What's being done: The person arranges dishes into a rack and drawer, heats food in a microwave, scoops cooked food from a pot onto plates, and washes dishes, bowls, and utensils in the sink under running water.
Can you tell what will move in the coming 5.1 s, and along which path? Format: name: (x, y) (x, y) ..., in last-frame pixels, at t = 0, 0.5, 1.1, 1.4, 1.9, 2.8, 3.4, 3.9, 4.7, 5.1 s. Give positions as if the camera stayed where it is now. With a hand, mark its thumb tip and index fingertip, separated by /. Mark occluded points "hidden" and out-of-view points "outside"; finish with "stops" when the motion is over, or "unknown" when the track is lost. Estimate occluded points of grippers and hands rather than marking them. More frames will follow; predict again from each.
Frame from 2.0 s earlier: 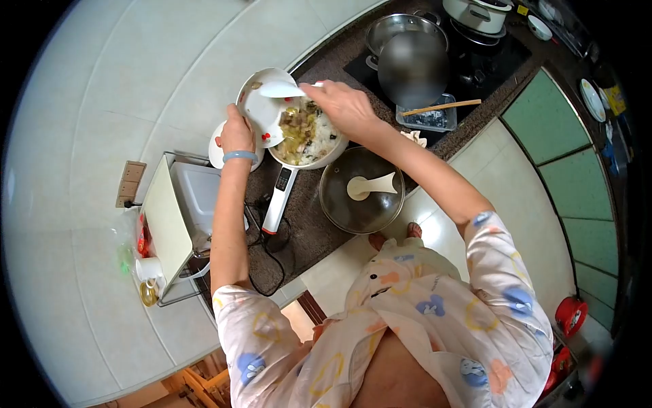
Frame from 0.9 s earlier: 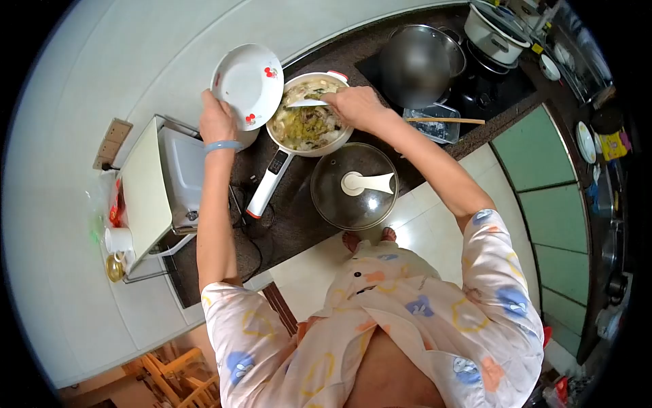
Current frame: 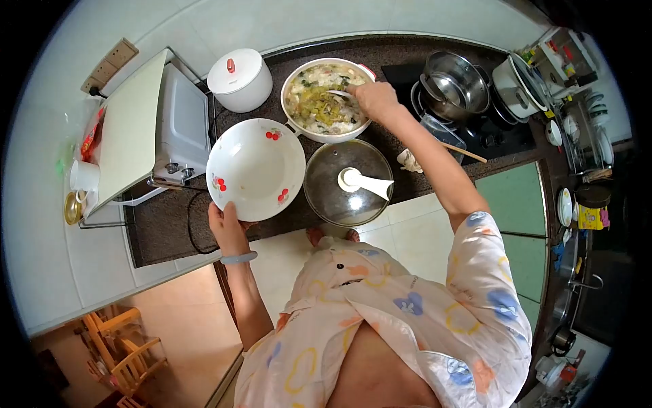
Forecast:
white dish with red cherry pattern: (256, 169) (261, 187) (269, 186) (271, 184) (274, 181) (268, 192) (246, 196) (234, 193) (256, 181) (371, 193)
white plastic serving spoon: (340, 94) (328, 116) (334, 101) (343, 95) (362, 85) (406, 155) stops
glass pot lid with white handle: (348, 182) (348, 182) (348, 182) (348, 182) (348, 182) (348, 182) (369, 197) (344, 99) (328, 96) (309, 90)
left hand: (229, 202)/(229, 194) (236, 221)/(235, 213) (245, 220)/(241, 209) (244, 217)/(242, 206) (247, 210)/(244, 200) (244, 222)/(240, 213) (227, 228)/(224, 221) (214, 227)/(211, 217) (227, 208)/(221, 197) (340, 215)/(328, 192)
right hand: (363, 98)/(352, 90) (350, 118)/(341, 115) (358, 110)/(348, 101) (370, 105)/(361, 99) (373, 102)/(371, 92) (371, 180)/(381, 170) (385, 196)/(387, 182) (352, 96)/(361, 84) (343, 95)/(350, 80) (451, 211)/(450, 200)

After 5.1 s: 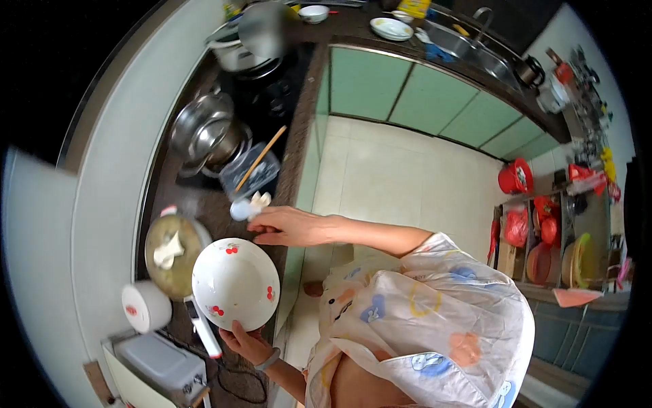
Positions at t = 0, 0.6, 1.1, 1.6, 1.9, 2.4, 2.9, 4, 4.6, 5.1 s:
white dish with red cherry pattern: (235, 284) (418, 87) (456, 45) (471, 43) (471, 37) (463, 31) (464, 30) (464, 39) (448, 35) (453, 36)
small beige dishcloth: hidden hidden hidden hidden hidden (468, 61) (468, 61) (468, 61) (454, 59) (459, 36)
left hand: (233, 321)/(222, 312) (394, 97)/(387, 91) (437, 42)/(436, 43) (459, 44)/(457, 43) (462, 39)/(461, 38) (457, 31)/(455, 30) (461, 31)/(458, 30) (463, 39)/(459, 40) (449, 39)/(441, 35) (451, 38)/(444, 36)
right hand: (260, 243)/(257, 232) (452, 100)/(440, 107) (475, 59)/(466, 61) (488, 52)/(482, 52) (487, 45)/(482, 47) (490, 40)/(489, 45) (489, 42)/(488, 45) (489, 43)/(488, 45) (455, 69)/(453, 67) (455, 43)/(456, 39)

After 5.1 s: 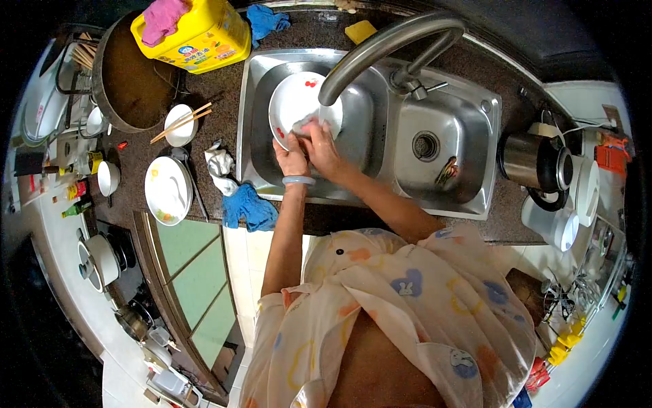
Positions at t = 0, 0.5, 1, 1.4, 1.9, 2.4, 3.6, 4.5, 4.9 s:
white dish with red cherry pattern: (305, 110) (299, 126) (303, 132) (313, 125) (307, 136) (303, 121) (299, 121) (319, 135) (322, 126)
small beige dishcloth: (307, 125) (315, 135) (318, 103) (285, 135) (327, 108) (340, 123) (322, 153) (305, 97) (296, 122)
left hand: (290, 133)/(278, 126) (283, 146)/(283, 140) (286, 148)/(286, 141) (281, 141)/(293, 137) (282, 150)/(282, 144) (308, 150)/(294, 141) (293, 149)/(280, 140) (306, 153)/(309, 144) (297, 142)/(305, 137)
right hand: (301, 140)/(308, 123) (315, 144)/(313, 134) (314, 103)/(320, 94) (290, 150)/(283, 138) (319, 109)/(323, 98) (338, 121)/(340, 116) (316, 145)/(318, 149) (304, 103)/(302, 86) (301, 127)/(300, 114)

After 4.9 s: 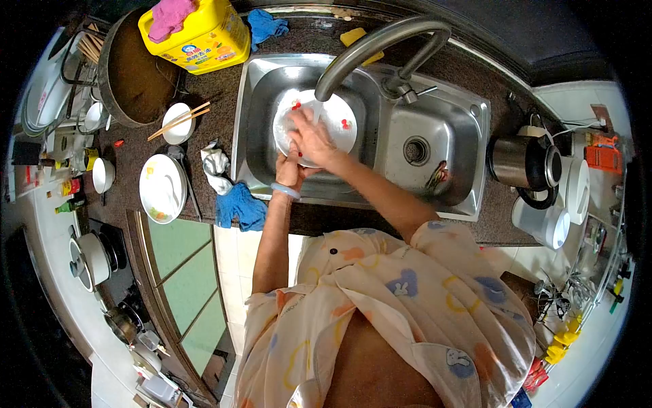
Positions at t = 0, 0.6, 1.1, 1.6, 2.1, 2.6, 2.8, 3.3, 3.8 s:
white dish with red cherry pattern: (316, 128) (316, 141) (326, 126) (302, 131) (304, 139) (310, 130) (310, 141) (311, 149) (314, 157)
small beige dishcloth: (291, 122) (314, 105) (322, 121) (329, 137) (303, 159) hidden hidden hidden hidden
left hand: (292, 142)/(299, 139) (289, 145)/(292, 142) (305, 104)/(288, 100) (329, 157)/(329, 139) (313, 177)/(320, 164) (310, 157)/(306, 145) (310, 145)/(307, 134) (306, 154)/(303, 142) (301, 155)/(298, 144)
right hand: (296, 127)/(295, 115) (319, 111)/(313, 88) (332, 98)/(331, 95) (328, 122)/(334, 112) (299, 112)/(304, 101) (330, 103)/(333, 96) (309, 126)/(311, 120) (303, 106)/(304, 108) (326, 116)/(322, 118)

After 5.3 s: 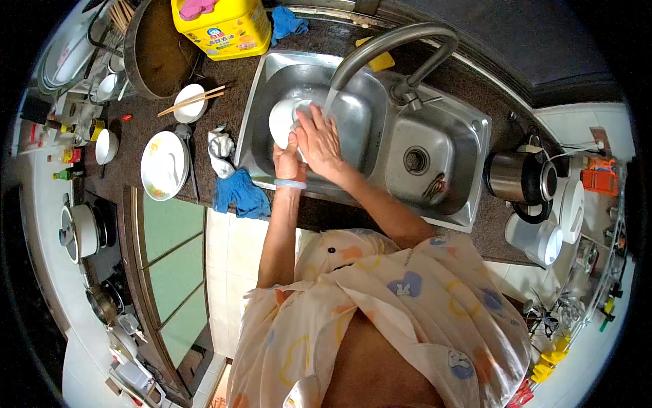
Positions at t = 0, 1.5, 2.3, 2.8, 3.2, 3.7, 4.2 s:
white dish with red cherry pattern: (295, 125) (308, 116) (326, 120) (333, 129) (308, 127) (286, 113) (283, 128)
left hand: (293, 134)/(290, 124) (322, 133)/(316, 131) (353, 126)/(352, 120) (296, 127)/(279, 120) (287, 143)/(287, 144) (267, 142)/(259, 123) (262, 164)/(255, 141)
right hand: (301, 131)/(303, 112) (322, 136)/(308, 147) (357, 116)/(361, 108) (355, 119)/(355, 119) (337, 110)/(333, 118) (371, 119)/(377, 118) (423, 97)/(427, 96)

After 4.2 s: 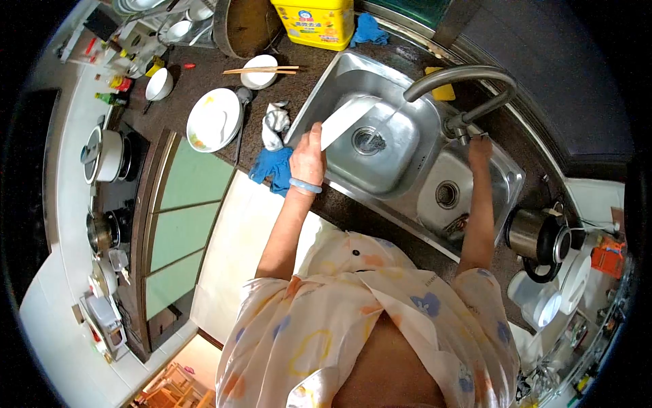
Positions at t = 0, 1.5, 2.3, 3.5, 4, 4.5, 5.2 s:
white dish with red cherry pattern: (346, 120) (170, 136) (204, 124) (217, 121) (214, 121) (195, 111) (232, 125)
white ceramic soup spoon: (222, 122) hidden (250, 86) (252, 77) stops
white dish with yellow floral pattern: (214, 120) (214, 120) (214, 120) (214, 120) (214, 93) (195, 77) (229, 71)
left hand: (316, 147)/(318, 123) (163, 156)/(171, 157) (188, 139)/(195, 144) (201, 135)/(193, 147) (200, 131)/(205, 136) (183, 131)/(181, 121) (188, 89)/(175, 68)
right hand: (472, 137)/(475, 137) (220, 131)/(226, 130) (258, 89)/(265, 95) (230, 104)/(248, 102) (229, 124)/(244, 126) (215, 114)/(226, 103) (287, 22)/(290, 15)

